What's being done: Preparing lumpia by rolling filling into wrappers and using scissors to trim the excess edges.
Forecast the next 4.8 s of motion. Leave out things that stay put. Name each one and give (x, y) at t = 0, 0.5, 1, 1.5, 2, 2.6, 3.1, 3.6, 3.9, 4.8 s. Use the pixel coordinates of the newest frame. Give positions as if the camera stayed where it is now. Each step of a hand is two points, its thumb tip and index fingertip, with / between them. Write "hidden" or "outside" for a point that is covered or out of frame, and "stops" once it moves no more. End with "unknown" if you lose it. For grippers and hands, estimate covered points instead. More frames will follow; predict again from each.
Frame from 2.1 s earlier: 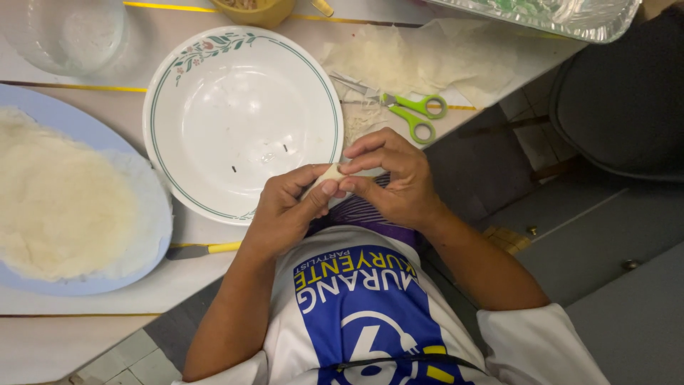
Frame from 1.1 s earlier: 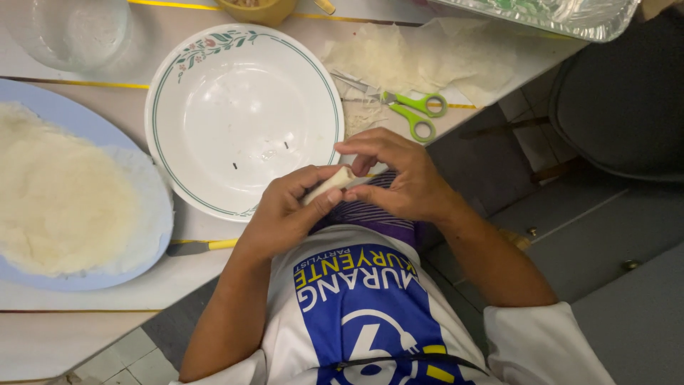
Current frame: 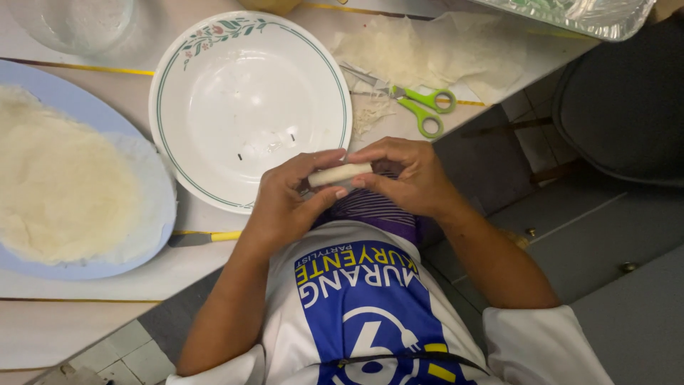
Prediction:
rolled lumpia: (340, 174) (325, 174) (325, 175) (333, 171) (341, 164) (341, 163) (334, 160) (332, 159) (332, 158) (314, 160)
green-handled scissors: (399, 93) (399, 93) (399, 93) (399, 93) (399, 93) (399, 93) (399, 93) (399, 93) (399, 93) (402, 116)
left hand: (345, 190)/(342, 150) (331, 183)/(330, 160) (339, 187)/(333, 160) (350, 180)/(341, 158) (358, 171)/(350, 142) (359, 169)/(354, 144) (353, 162)/(345, 145) (349, 165)/(341, 143) (348, 164)/(342, 143) (328, 167)/(327, 145)
right hand: (354, 181)/(350, 158) (343, 194)/(343, 141) (342, 185)/(344, 144) (352, 181)/(358, 138) (360, 168)/(368, 129) (361, 171)/(371, 135) (424, 129)/(435, 110) (410, 134)/(417, 120) (426, 128)/(435, 113) (431, 146)/(437, 122)

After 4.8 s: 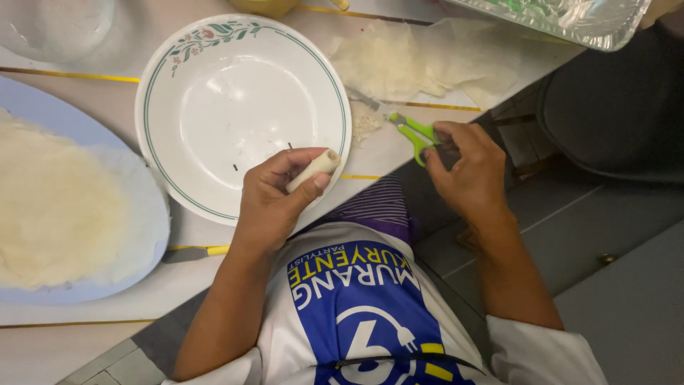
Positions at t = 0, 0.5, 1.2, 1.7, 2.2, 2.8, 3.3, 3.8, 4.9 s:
rolled lumpia: (314, 170) (308, 171) (317, 167) (325, 168) (332, 157) (337, 144) (338, 142) (338, 143) (339, 150)
green-handled scissors: (399, 120) (409, 126) (444, 86) (427, 108) (398, 166) (383, 170) (380, 169) (380, 170) (386, 170)
left hand: (330, 177)/(327, 154) (322, 175)/(322, 153) (331, 172)/(330, 149) (338, 174)/(337, 152) (343, 161)/(346, 142) (348, 146)/(350, 128) (349, 144)/(352, 129) (350, 145)/(353, 130) (352, 150)/(356, 137)
right hand: (428, 150)/(435, 126) (434, 161)/(434, 133) (489, 107)/(483, 67) (447, 150)/(449, 106) (403, 213)/(393, 167) (396, 222)/(381, 184) (393, 220)/(376, 185) (392, 217)/(375, 187) (392, 214)/(382, 183)

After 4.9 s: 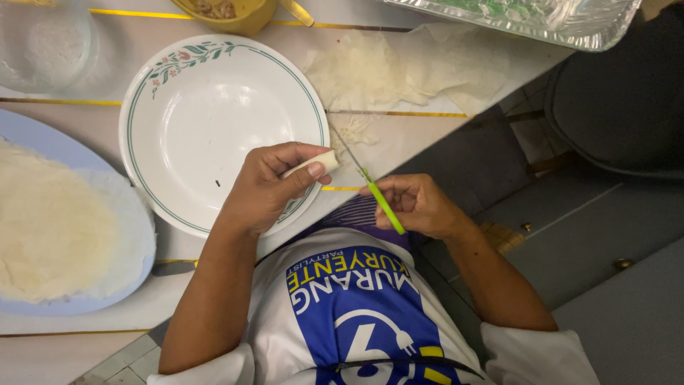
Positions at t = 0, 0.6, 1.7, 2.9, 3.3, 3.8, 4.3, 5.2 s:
green-handled scissors: (369, 182) (370, 186) (356, 188) (357, 189) (357, 189) (359, 195) (356, 198) (353, 195)
right hand: (374, 227)/(366, 195) (379, 239)/(363, 207) (362, 237)/(348, 209) (361, 236)/(350, 210) (360, 234)/(351, 210) (369, 241)/(352, 218) (368, 244)/(346, 224) (360, 241)/(344, 220)

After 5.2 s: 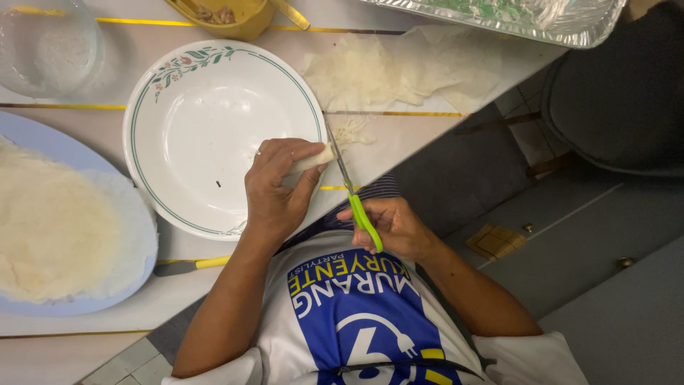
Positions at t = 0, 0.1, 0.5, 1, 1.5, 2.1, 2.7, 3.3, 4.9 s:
rolled lumpia: (308, 160) (308, 160) (308, 162) (313, 165) (308, 175) (319, 194) (355, 168) outside outside
green-handled scissors: (352, 194) (352, 194) (357, 190) (383, 127) (381, 107) stops
left hand: (321, 160)/(320, 147) (321, 160)/(320, 147) (323, 162)/(320, 147) (327, 169)/(324, 150) (324, 179)/(322, 153) (334, 191)/(334, 173) (357, 178)/(356, 152) outside outside
right hand: (359, 238)/(344, 218) (359, 238)/(344, 218) (357, 235)/(348, 211) (397, 172)/(409, 148) (394, 155)/(403, 116) (332, 197)/(326, 178) (360, 175)/(359, 147) (446, 89)/(473, 64) (439, 85)/(459, 58)

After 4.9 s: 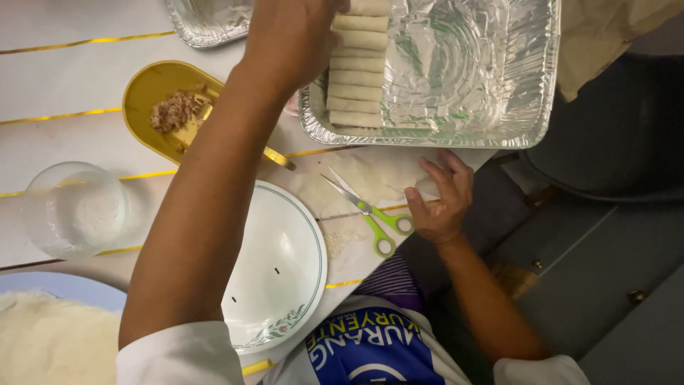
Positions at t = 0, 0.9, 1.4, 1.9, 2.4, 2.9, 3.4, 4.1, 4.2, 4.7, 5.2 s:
rolled lumpia: hidden hidden (349, 50) (268, 209) (265, 269) (250, 294) (252, 293) (260, 292) (259, 293) (258, 292) (261, 307)
left hand: (320, 33)/(335, 9) (338, 36)/(338, 46) (350, 74)/(336, 72) (267, 217)/(273, 199) (267, 277)/(267, 255) (255, 298)/(250, 277) (260, 295)/(254, 276) (268, 295)/(258, 278) (268, 294)/(258, 278) (265, 298)/(256, 279) (272, 306)/(259, 291)
right hand: (410, 187)/(423, 162) (413, 187)/(426, 163) (416, 191)/(429, 166) (402, 201)/(409, 186) (322, 278)/(319, 256) (283, 296)/(282, 269) (284, 299)/(280, 273) (291, 292)/(288, 271) (290, 295)/(287, 270) (289, 309)/(289, 290) (289, 306)/(289, 303)

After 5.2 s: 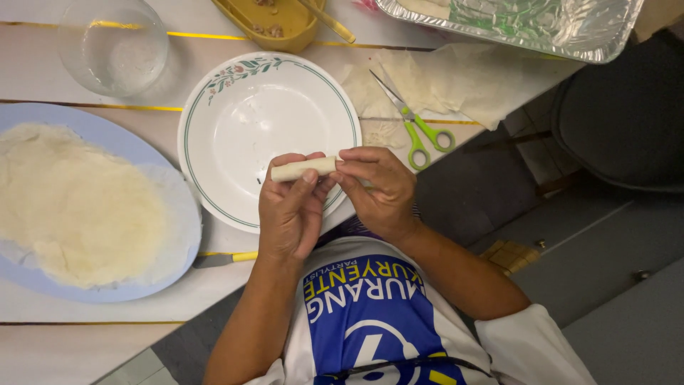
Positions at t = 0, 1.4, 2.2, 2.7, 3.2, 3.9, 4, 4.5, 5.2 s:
rolled lumpia: (305, 168) (306, 180) (309, 180) (307, 182) (311, 182) (315, 183) (316, 185) (322, 192) (322, 193)
left hand: (314, 173)/(302, 157) (319, 180)/(311, 167) (321, 176)/(315, 166) (320, 178)/(314, 170) (318, 176)/(315, 172) (323, 175)/(318, 174) (327, 179)/(320, 174) (344, 196)/(331, 174) (334, 192)/(332, 182)
right hand: (335, 170)/(337, 163) (329, 186)/(338, 170) (333, 182)/(340, 170) (334, 182)/(339, 174) (336, 185)/(340, 178) (340, 187)/(344, 179) (341, 185)/(344, 178) (344, 187)/(348, 177) (344, 205)/(354, 181)

